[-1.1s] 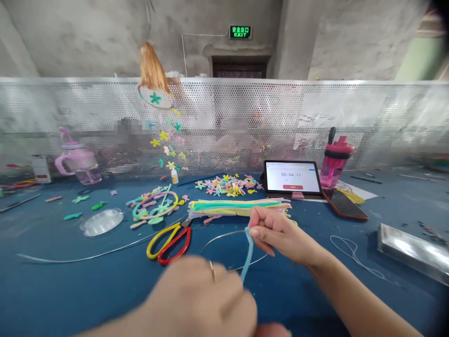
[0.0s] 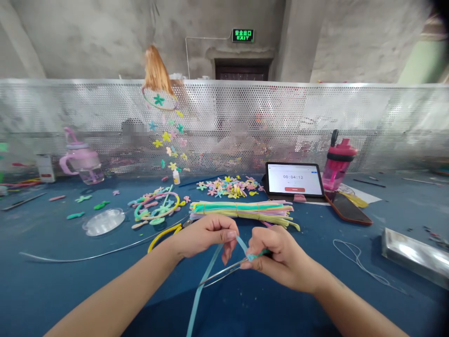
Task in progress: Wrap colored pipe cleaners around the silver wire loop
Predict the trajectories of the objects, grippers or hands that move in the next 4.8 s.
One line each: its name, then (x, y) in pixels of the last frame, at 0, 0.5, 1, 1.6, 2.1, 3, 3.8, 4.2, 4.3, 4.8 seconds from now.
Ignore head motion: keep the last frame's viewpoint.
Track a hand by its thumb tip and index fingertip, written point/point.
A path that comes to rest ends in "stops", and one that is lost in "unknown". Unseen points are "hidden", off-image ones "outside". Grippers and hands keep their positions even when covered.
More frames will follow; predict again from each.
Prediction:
silver wire loop with green wrapping: (235, 268) (252, 239) (243, 238) (241, 243) (241, 245) (226, 248) (220, 255) stops
light blue pipe cleaner: (205, 278) (244, 234) (160, 276) (163, 272) (172, 282) (182, 272) (163, 278) stops
left hand: (240, 235)/(234, 247) (233, 236)/(234, 245) (235, 274)/(242, 256) (231, 259)/(239, 245) (238, 268)/(242, 254) (227, 241)/(223, 251) (225, 247)/(218, 260) (224, 246)/(216, 258) (225, 246)/(216, 258) (228, 247)/(218, 262)
right hand: (244, 265)/(260, 266) (252, 239)/(274, 253) (249, 230)/(267, 238) (246, 246)/(257, 240) (243, 245)/(254, 247) (234, 250)/(243, 266) (229, 267)/(243, 273) (229, 262)/(243, 269) (230, 262)/(242, 268) (232, 256)/(245, 268)

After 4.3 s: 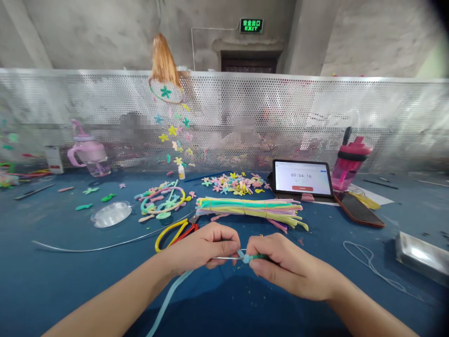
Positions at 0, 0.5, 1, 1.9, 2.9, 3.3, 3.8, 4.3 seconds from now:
light blue pipe cleaner: (180, 280) (184, 282) (187, 283) (185, 280) (190, 285) (189, 282) (188, 280) (201, 281)
right hand: (251, 266)/(265, 273) (255, 260)/(269, 273) (254, 261)/(271, 275) (252, 266)/(270, 275) (254, 267)/(273, 277) (255, 268)/(274, 278) (250, 273)/(250, 250) (251, 265)/(251, 267)

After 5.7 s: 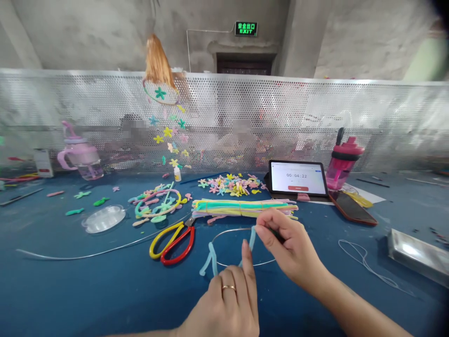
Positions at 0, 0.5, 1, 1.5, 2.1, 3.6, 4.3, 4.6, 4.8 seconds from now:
silver wire loop with green wrapping: (243, 247) (254, 243) (268, 232) (269, 250) (260, 277) (258, 258) (256, 272) (253, 270) (255, 274)
light blue pipe cleaner: (240, 264) (268, 246) (271, 259) outside (304, 317) (254, 273) (275, 336) (271, 336) (219, 299)
left hand: (240, 280)/(251, 256) (252, 293)/(270, 258) (244, 299)/(263, 268) (250, 215)/(258, 223) outside (248, 302)/(254, 285) (243, 256)/(254, 252) outside (262, 291)/(249, 309)
right hand: (258, 230)/(260, 236) (270, 221)/(271, 228) (290, 210)/(290, 217) (291, 231)/(294, 240) (278, 259)/(284, 265) (270, 236)/(273, 245) (269, 258)/(273, 264) (271, 262)/(276, 268) (274, 263)/(279, 268)

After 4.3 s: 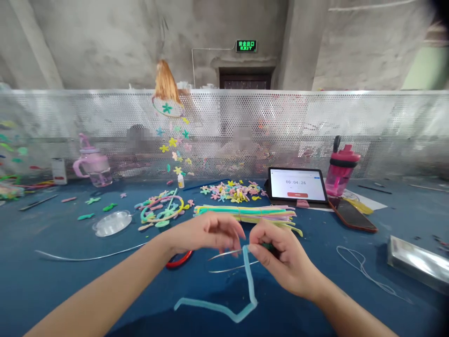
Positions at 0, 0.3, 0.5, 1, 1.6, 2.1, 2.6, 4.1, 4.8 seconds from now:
silver wire loop with green wrapping: (240, 259) (238, 259) (240, 261) (252, 241) (247, 245) (245, 252) (244, 264) (244, 275) (243, 247)
light blue pipe cleaner: (251, 305) (250, 307) (211, 280) (238, 237) (241, 247) (251, 297) (259, 296) (224, 291) (182, 239)
left hand: (230, 247)/(241, 245) (223, 325)/(250, 329) (245, 275)/(237, 293) (227, 232)/(224, 251) (226, 266)/(238, 249) (207, 239)/(208, 257) (253, 320)/(254, 315) (249, 271)/(239, 298) (237, 266)/(240, 259)
right hand: (251, 248)/(255, 254) (253, 252)/(257, 257) (255, 252)/(259, 257) (251, 243)/(256, 249) (258, 237)/(262, 243) (257, 243)/(262, 249) (259, 254)/(264, 258) (256, 254)/(256, 261) (248, 236)/(251, 246)

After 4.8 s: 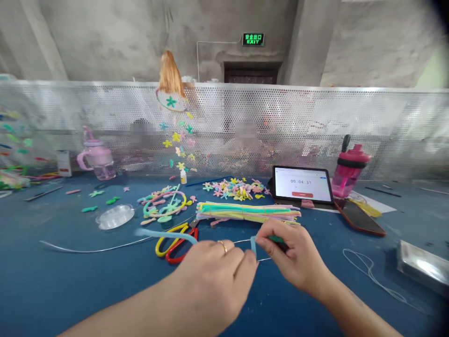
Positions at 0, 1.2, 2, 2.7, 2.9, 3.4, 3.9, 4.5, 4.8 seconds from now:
silver wire loop with green wrapping: (253, 250) (245, 260) (245, 255) (249, 242) (253, 240) (262, 236) (254, 260) (250, 267) (247, 260)
light blue pipe cleaner: (188, 239) (248, 315) (219, 270) (251, 243) (260, 246) (269, 280) (265, 312) (220, 284) (238, 225)
left hand: (248, 271)/(250, 263) (241, 278)/(265, 287) (246, 240)/(241, 256) (235, 266)/(248, 244) (238, 274)/(255, 245) outside/(256, 280) (257, 297)/(284, 289) (257, 271)/(238, 287) (239, 216)/(226, 236)
right hand: (258, 239)/(261, 249) (256, 253)/(260, 260) (253, 256)/(258, 265) (260, 230)/(265, 238) (265, 228)/(269, 236) (280, 223)/(284, 230) (272, 250)/(277, 257) (269, 258)/(274, 262) (261, 255)/(268, 261)

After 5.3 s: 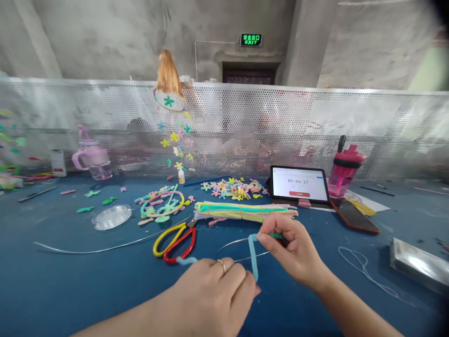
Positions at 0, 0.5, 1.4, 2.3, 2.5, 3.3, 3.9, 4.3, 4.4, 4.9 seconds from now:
silver wire loop with green wrapping: (247, 248) (245, 250) (246, 273) (250, 236) (250, 240) (256, 241) (250, 241) (251, 243) (252, 243) (246, 247)
light blue pipe cleaner: (255, 270) (248, 256) (266, 290) (240, 244) (238, 245) (252, 229) (250, 231) (252, 236) (254, 237) (223, 257)
left hand: (250, 287)/(244, 284) (239, 277)/(242, 260) (274, 336)/(263, 334) (230, 255)/(219, 270) (230, 255)/(222, 269) (237, 248)/(245, 238) (238, 249)/(248, 232) (239, 253)/(248, 238) (242, 255)/(249, 240) (240, 225)/(245, 229)
right hand: (260, 235)/(265, 243) (255, 238)/(260, 247) (262, 265)/(267, 267) (259, 227)/(258, 231) (259, 222)/(260, 229) (259, 220)/(257, 222) (255, 220)/(253, 227) (251, 225)/(254, 233) (252, 224)/(254, 233) (252, 229)/(254, 240)

